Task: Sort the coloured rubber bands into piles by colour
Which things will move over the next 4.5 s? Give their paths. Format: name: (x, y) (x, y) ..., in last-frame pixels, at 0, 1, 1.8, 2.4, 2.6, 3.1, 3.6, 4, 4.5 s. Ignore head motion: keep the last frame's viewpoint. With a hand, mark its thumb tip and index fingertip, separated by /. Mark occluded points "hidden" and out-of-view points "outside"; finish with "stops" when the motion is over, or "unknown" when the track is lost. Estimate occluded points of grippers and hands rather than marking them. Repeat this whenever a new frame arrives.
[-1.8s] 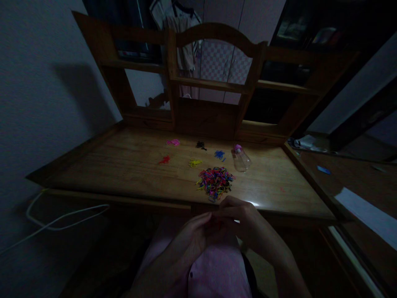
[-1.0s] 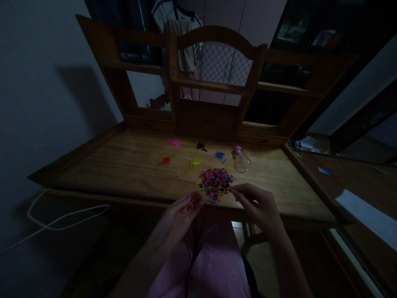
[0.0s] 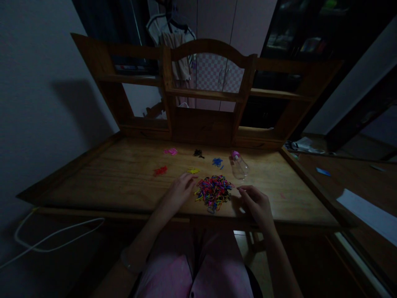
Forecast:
left hand: (196, 182)/(200, 179) (180, 173)/(178, 171) (200, 185)/(199, 185) (202, 187)/(201, 184) (198, 184)/(199, 182) (212, 213)/(212, 210) (213, 215)/(211, 214) (209, 207)/(209, 210) (212, 207)/(215, 206)
right hand: (242, 191)/(239, 191) (243, 191)/(239, 191) (242, 191)/(238, 191) (237, 190)/(235, 188) (232, 190)/(229, 186) (233, 186)/(233, 186) stops

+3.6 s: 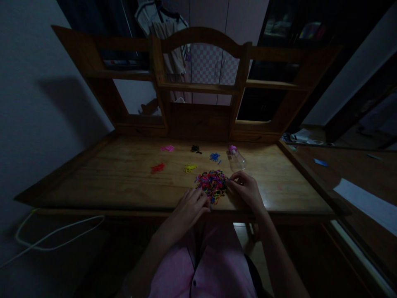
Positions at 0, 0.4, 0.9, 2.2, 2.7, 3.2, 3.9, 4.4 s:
left hand: (210, 209)/(209, 208) (207, 201)/(207, 205) (209, 202)/(213, 200) (211, 199)/(215, 194) (205, 188)/(210, 181) (203, 177)/(210, 170) (209, 174)/(209, 173) (208, 174)/(209, 173)

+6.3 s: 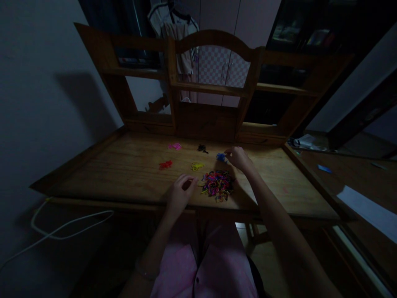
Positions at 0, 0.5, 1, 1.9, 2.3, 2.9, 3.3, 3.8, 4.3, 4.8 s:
blue rubber band: hidden hidden hidden hidden (211, 174) (224, 156) (224, 156) hidden hidden hidden
left hand: (197, 180)/(197, 182) (206, 185)/(208, 184) (214, 182)/(217, 177) (213, 177)/(214, 175) (210, 175)/(210, 173) (223, 156)/(225, 155) (225, 163)/(227, 163) (227, 177)/(233, 178) (232, 177)/(236, 180) (236, 179)/(236, 182)
right hand: (228, 155)/(225, 155) (240, 173)/(236, 173) (247, 177)/(241, 177) (247, 177)/(242, 178) stops

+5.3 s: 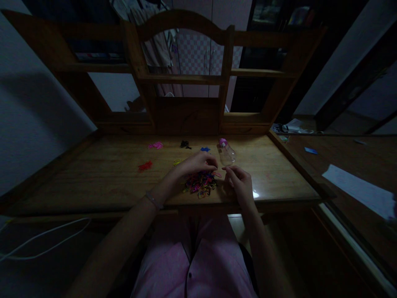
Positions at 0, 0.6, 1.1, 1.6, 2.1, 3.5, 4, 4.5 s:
black rubber band: (216, 170) (209, 160) (183, 142) (180, 146) stops
left hand: (216, 169)/(218, 170) (210, 159)/(210, 157) (185, 144)/(185, 140) (181, 143)/(182, 141) (176, 149)/(177, 149) (208, 180)/(214, 178) (209, 194)/(214, 195) (207, 190)/(209, 191)
right hand: (228, 169)/(224, 170) (228, 169)/(224, 171) (228, 169)/(224, 171) (228, 169)/(224, 171) (228, 169)/(223, 171) (221, 181)/(215, 176) (222, 184)/(215, 177) (218, 185)/(215, 178)

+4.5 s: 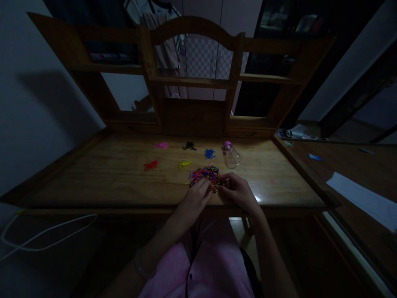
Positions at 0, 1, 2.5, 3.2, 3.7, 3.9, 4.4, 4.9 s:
left hand: (211, 192)/(214, 192) (212, 191)/(216, 188) (208, 183)/(208, 181) stops
right hand: (223, 187)/(220, 180) (228, 178)/(228, 176) (225, 176)/(224, 177) (228, 178)/(228, 176) (219, 186)/(220, 183) (215, 185)/(219, 184) (221, 181)/(221, 182) (227, 176)/(227, 178)

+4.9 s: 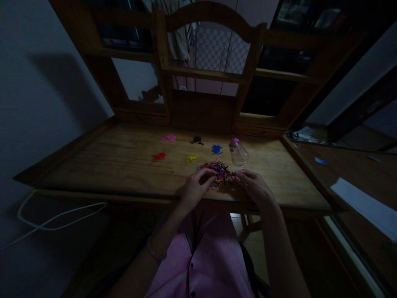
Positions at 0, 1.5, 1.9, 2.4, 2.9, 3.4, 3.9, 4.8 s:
black rubber band: (234, 175) (196, 138) hidden hidden hidden hidden hidden hidden
left hand: (215, 178)/(217, 176) (215, 177)/(216, 176) (216, 178)/(215, 175) (205, 153)/(204, 152) (209, 153)/(212, 153) (220, 177)/(221, 176) (220, 176)/(220, 177) (219, 168)/(218, 170)
right hand: (236, 173)/(235, 175) (207, 119)/(206, 126) (235, 139)/(228, 146) (238, 151)/(231, 151) (237, 152)/(231, 153) (237, 152)/(231, 152) (237, 152)/(231, 150) (236, 152)/(233, 158)

